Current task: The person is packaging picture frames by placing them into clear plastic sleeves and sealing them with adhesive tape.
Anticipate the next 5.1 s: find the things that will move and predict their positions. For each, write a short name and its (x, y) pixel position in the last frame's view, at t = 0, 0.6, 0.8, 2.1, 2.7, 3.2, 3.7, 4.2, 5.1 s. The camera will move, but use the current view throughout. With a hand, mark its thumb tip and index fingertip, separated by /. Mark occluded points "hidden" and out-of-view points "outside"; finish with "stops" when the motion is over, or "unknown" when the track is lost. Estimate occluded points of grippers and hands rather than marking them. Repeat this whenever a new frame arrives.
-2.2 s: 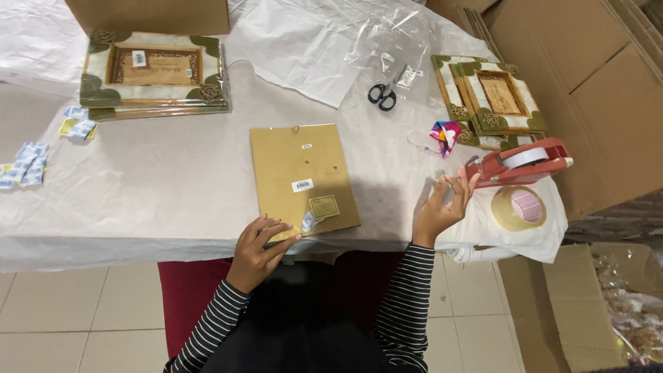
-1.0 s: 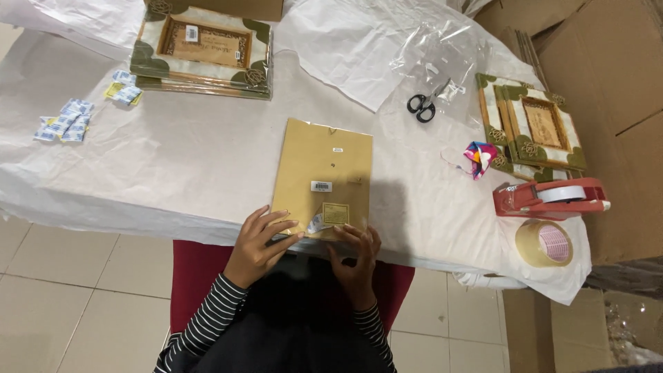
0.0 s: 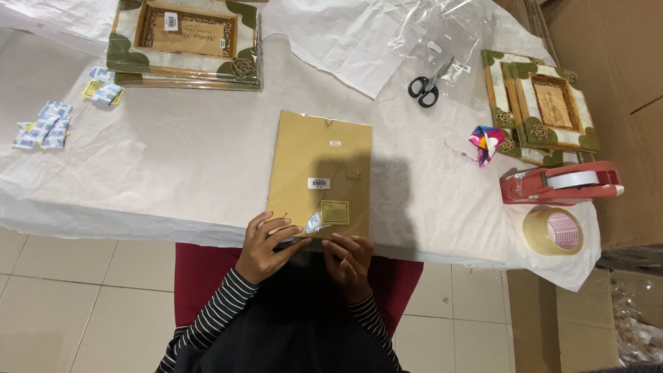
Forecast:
left hand: (304, 238)/(304, 243) (307, 242)/(311, 240) (309, 240)/(312, 238) stops
right hand: (323, 243)/(342, 262) (324, 244)/(338, 262) (323, 242)/(339, 258) (334, 252)/(341, 249) (324, 242)/(325, 245) (320, 240)/(326, 238) (315, 238)/(328, 234) (321, 238)/(329, 230) (323, 230)/(334, 227)

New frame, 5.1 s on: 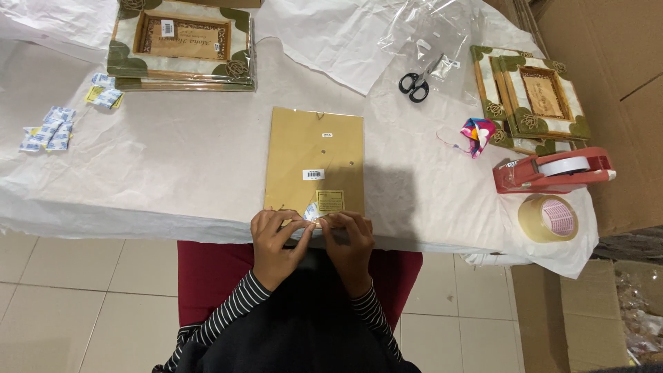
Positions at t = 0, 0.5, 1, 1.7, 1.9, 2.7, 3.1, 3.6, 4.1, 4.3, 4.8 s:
green and white picture frame in clear plastic sleeve: (315, 169) (315, 169) (312, 166) (317, 184) (342, 133) (247, 42) (184, 28) (195, 28) (188, 34) stops
left hand: (311, 225)/(309, 223) (303, 221)/(314, 215) (291, 234)/(292, 217) (274, 204)/(255, 180) (302, 152)/(298, 124) (233, 61)/(231, 58) (180, 40)/(182, 62) (217, 53)/(217, 91) (310, 129)/(299, 129) (315, 143)/(314, 124) (318, 142)/(318, 123)
right hand: (320, 220)/(329, 217) (319, 208)/(330, 210) (334, 233)/(354, 212) (373, 216)/(401, 210) (390, 140)/(392, 135) (338, 125)/(341, 116) (337, 128)/(338, 119) (333, 131)/(336, 122) (335, 127)/(339, 118) (360, 111)/(366, 106) (561, 95)/(560, 102)

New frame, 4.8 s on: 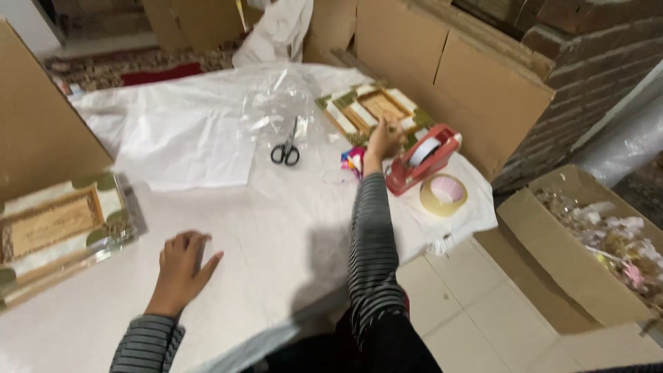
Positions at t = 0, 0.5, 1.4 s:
green and white picture frame without sleeve: (383, 109) (382, 109) (342, 58)
right hand: (385, 114)/(391, 118) (384, 113)/(408, 128) (371, 87)/(386, 83)

